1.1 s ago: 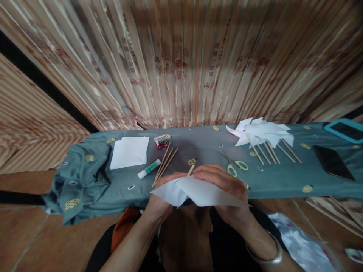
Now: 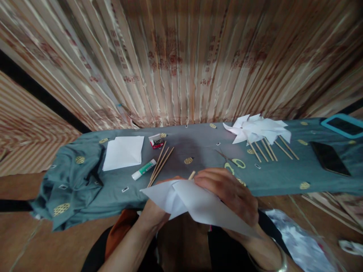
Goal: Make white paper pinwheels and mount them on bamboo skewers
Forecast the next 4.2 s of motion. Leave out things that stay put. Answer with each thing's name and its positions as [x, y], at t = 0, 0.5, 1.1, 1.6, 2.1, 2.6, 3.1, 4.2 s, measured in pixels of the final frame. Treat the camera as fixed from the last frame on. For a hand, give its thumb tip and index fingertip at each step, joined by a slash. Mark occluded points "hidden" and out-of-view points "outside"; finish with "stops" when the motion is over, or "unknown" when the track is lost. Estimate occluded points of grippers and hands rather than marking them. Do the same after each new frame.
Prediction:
white paper pinwheel: [187, 200] [190, 200] [193, 186] [195, 176] [194, 174] [191, 173] stops
bamboo skewer: [191, 177] [192, 177] [171, 207] [172, 214] hidden hidden hidden hidden
left hand: [188, 186]/[186, 190] [192, 186]/[187, 194] [192, 188]/[188, 193] [193, 184]/[193, 182] [182, 174]/[192, 177] [196, 190]/[193, 176] [190, 179]/[191, 182] [193, 181]/[194, 178]
right hand: [204, 199]/[193, 183] [206, 199]/[194, 184] [202, 184]/[200, 182] [197, 175]/[197, 173] [196, 173]/[197, 172] [193, 174]/[192, 172] [191, 177]/[192, 176] [193, 179]/[195, 178]

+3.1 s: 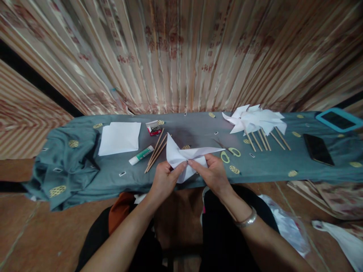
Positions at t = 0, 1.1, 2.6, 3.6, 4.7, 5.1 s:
white paper pinwheel: [187, 159] [188, 160] [189, 165] [187, 170] [189, 166] [185, 172]
bamboo skewer: hidden hidden hidden hidden [175, 212] [184, 213]
left hand: [187, 163]/[187, 167] [190, 165]/[190, 163] [189, 181]/[187, 189] [189, 179]/[186, 188] [192, 182]/[193, 189] [191, 187]/[192, 194]
right hand: [188, 161]/[189, 161] [190, 163]/[192, 163] [190, 166]/[190, 166] [187, 170]/[186, 172] [189, 169]/[188, 164] [184, 175]/[186, 172]

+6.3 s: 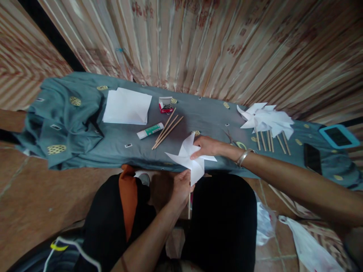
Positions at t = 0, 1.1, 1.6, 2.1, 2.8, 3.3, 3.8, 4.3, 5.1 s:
white paper pinwheel: [190, 157] [191, 158] [191, 157] [191, 157] [190, 157] [190, 157] [190, 157] [190, 158] [196, 150]
bamboo skewer: [189, 189] [189, 189] [189, 188] [188, 188] [188, 189] [189, 187] [188, 187] [189, 185] [192, 181]
right hand: [191, 160]/[196, 157] [191, 159]/[195, 157] [192, 159]/[196, 157] [192, 160]/[195, 157] [192, 160]/[194, 157] [191, 159]/[196, 157] [191, 159]/[195, 157] [190, 158]/[195, 158] [196, 139]/[198, 147]

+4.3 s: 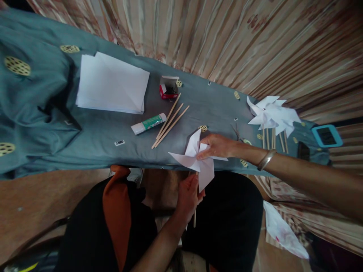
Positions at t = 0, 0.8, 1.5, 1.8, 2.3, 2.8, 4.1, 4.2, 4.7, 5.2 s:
white paper pinwheel: [196, 158] [210, 152] [236, 105] [244, 68] [234, 70] [230, 73] [237, 97] [237, 97] [236, 91] [232, 95]
bamboo skewer: [198, 192] [205, 191] [227, 165] [228, 128] [220, 118] [217, 117] [217, 133] [216, 133] [215, 127] [215, 133]
right hand: [197, 159]/[202, 157] [213, 140]/[209, 147] [258, 121]/[241, 121] [235, 134]/[216, 139] [210, 134]/[207, 137] [219, 131]/[213, 131] [259, 118]/[256, 114] [258, 119]/[253, 118] [250, 124]/[240, 131] [271, 132]/[254, 133]

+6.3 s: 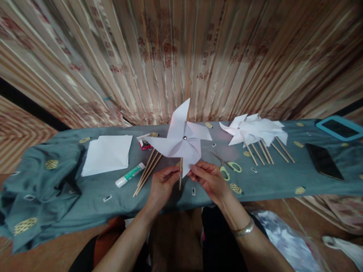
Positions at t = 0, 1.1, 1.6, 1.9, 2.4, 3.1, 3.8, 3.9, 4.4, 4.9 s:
white paper pinwheel: [185, 138] [188, 138] [185, 136] [188, 138] [193, 140] [187, 137] [192, 140] stops
bamboo skewer: [181, 166] [183, 168] [181, 164] [183, 167] [185, 173] [183, 164] [183, 174] [184, 176] [183, 176] [185, 172]
right hand: [190, 168]/[189, 171] [207, 160]/[206, 162] [191, 172]/[189, 173] [181, 183]/[179, 185] [220, 153]/[219, 149] [199, 167]/[196, 171] [226, 155]/[228, 148] [222, 155]/[222, 151] [220, 156]/[220, 152] [216, 160]/[216, 159]

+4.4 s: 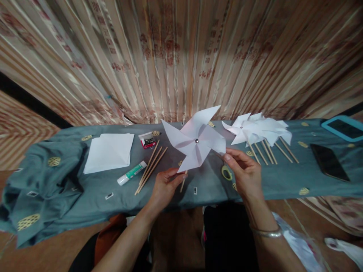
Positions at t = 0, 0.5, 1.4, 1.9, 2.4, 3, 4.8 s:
white paper pinwheel: [196, 141] [196, 141] [191, 137] [195, 138] [191, 135] [194, 138] hidden
bamboo skewer: [185, 175] [187, 171] [185, 165] [185, 166] [184, 168] [186, 171] hidden
right hand: [223, 155]/[223, 151] [219, 159]/[219, 159] [203, 168]/[203, 172] [185, 173]/[182, 174] [193, 178]/[185, 185] [215, 155]/[216, 151] [175, 182]/[170, 187]

